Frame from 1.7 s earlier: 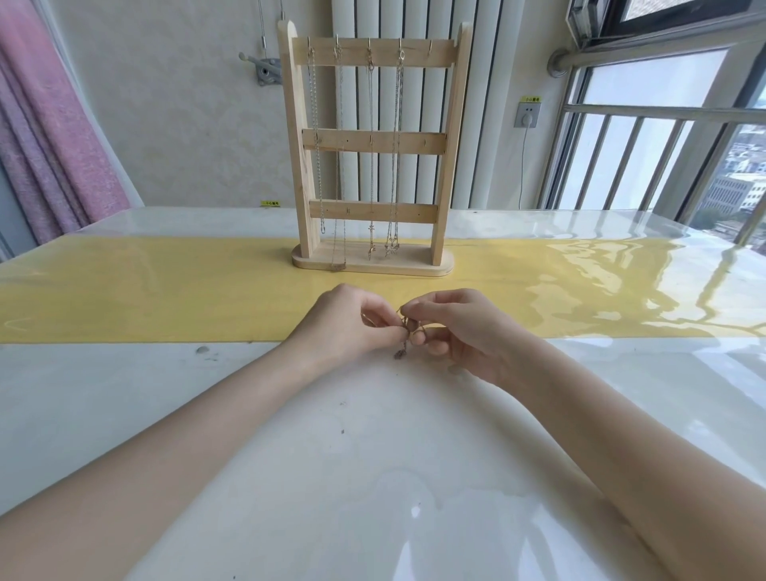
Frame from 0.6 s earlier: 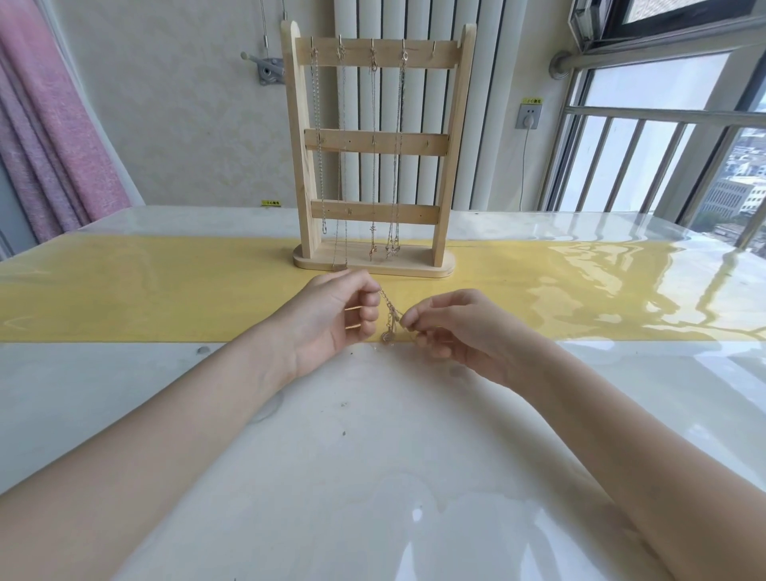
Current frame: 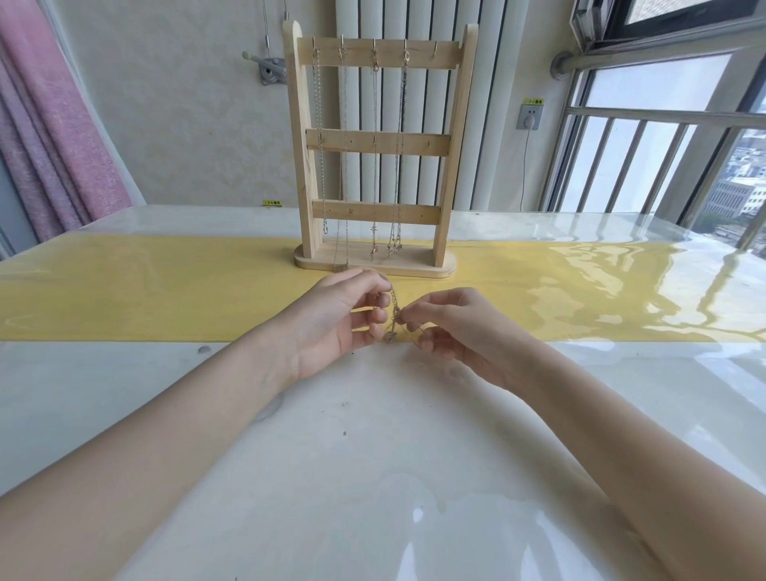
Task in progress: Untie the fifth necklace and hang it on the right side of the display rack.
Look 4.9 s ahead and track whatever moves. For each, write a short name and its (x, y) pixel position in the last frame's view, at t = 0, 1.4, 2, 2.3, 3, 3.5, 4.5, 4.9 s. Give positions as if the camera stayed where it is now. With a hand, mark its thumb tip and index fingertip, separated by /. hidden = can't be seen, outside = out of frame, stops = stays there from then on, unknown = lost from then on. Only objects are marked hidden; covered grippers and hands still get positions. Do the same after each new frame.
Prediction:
thin chain necklace with heart pendant: (395, 316) (402, 330) (401, 306) (398, 305) (389, 288) (402, 297) (395, 304) (404, 306)
left hand: (395, 287)/(390, 286) (407, 317)/(408, 325) (385, 288)/(383, 286) (382, 277)/(377, 279) (344, 273)/(338, 275) (368, 259)/(363, 264) (380, 296)/(378, 290) (371, 299)/(380, 289)
right hand: (398, 318)/(402, 325) (412, 309)/(419, 310) (404, 300)/(423, 295) (404, 303)/(421, 286) (439, 270)/(444, 263) (413, 287)/(411, 305) (426, 281)/(428, 293) (423, 291)/(428, 300)

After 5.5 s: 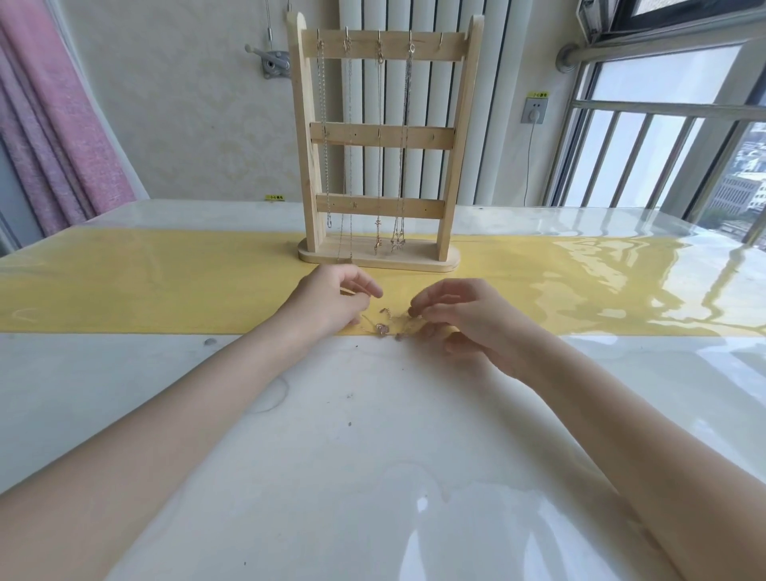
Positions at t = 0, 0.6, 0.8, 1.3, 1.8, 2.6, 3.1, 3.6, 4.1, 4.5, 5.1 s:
thin chain necklace with heart pendant: (388, 326) (416, 319) (410, 320) (395, 317) (408, 327) (405, 325) (414, 336) (414, 336) (409, 300) (414, 309) (409, 305)
left hand: (365, 298)/(385, 296) (408, 317)/(410, 323) (404, 309)/(405, 320) (400, 283)/(407, 295) (414, 293)/(407, 310) (425, 295)/(417, 298) (415, 288)/(408, 293) (428, 296)/(426, 296) (393, 282)/(387, 280) (398, 284)/(395, 287) (372, 257)/(367, 244)
right hand: (422, 313)/(411, 308) (427, 306)/(421, 307) (412, 309)/(408, 311) (400, 292)/(403, 296) (411, 293)/(414, 312) (410, 289)/(418, 300) (423, 290)/(440, 292) (418, 290)/(434, 294) (440, 283)/(445, 279) (428, 279)/(455, 278) (446, 259)/(455, 254)

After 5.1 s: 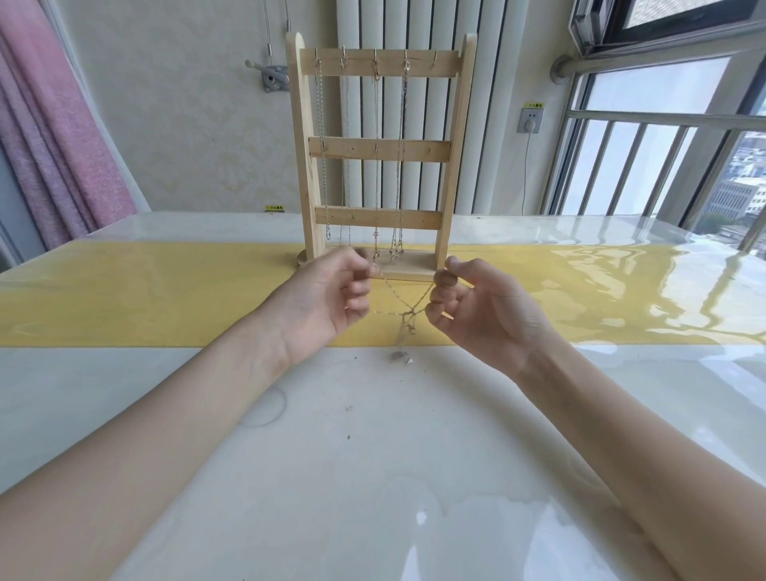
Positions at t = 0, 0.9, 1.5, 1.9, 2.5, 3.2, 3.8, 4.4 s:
thin chain necklace with heart pendant: (407, 316) (384, 295) (391, 318) (416, 306) (395, 314) (359, 337) (419, 349) (407, 324)
left hand: (370, 269)/(365, 257) (322, 236)/(360, 276) (362, 317)/(368, 303) (413, 350)/(421, 350) (392, 279)/(399, 300) (308, 278)/(304, 284) (419, 349)/(419, 348) (415, 298)/(417, 304)
right hand: (443, 270)/(452, 266) (439, 294)/(426, 256) (439, 308)/(420, 284) (438, 295)/(421, 261) (399, 307)/(386, 306) (422, 305)/(403, 302) (423, 350)/(423, 351) (417, 294)/(416, 301)

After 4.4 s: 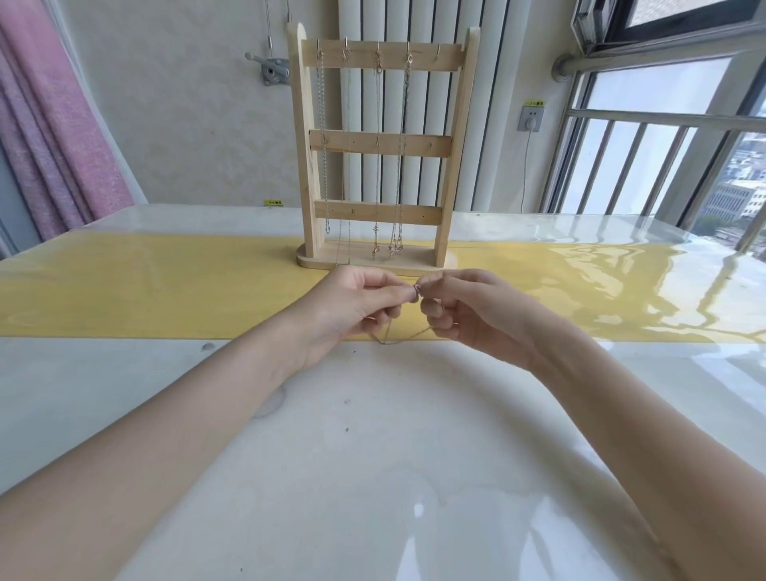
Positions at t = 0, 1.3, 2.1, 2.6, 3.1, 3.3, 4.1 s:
thin chain necklace with heart pendant: (407, 317) (410, 222) (399, 201) (403, 198) (441, 124) (426, 133) (434, 159)
left hand: (416, 292)/(417, 298) (372, 126)/(377, 146) (374, 120)/(374, 145) (390, 106)/(390, 135) (415, 57)/(425, 82) (427, 74)/(436, 97) (428, 133)/(433, 144)
right hand: (417, 288)/(416, 295) (464, 121)/(454, 149) (435, 153)/(427, 168) (429, 130)/(424, 140) (447, 7)/(443, 11) (457, 23)/(450, 31) (434, 142)/(436, 155)

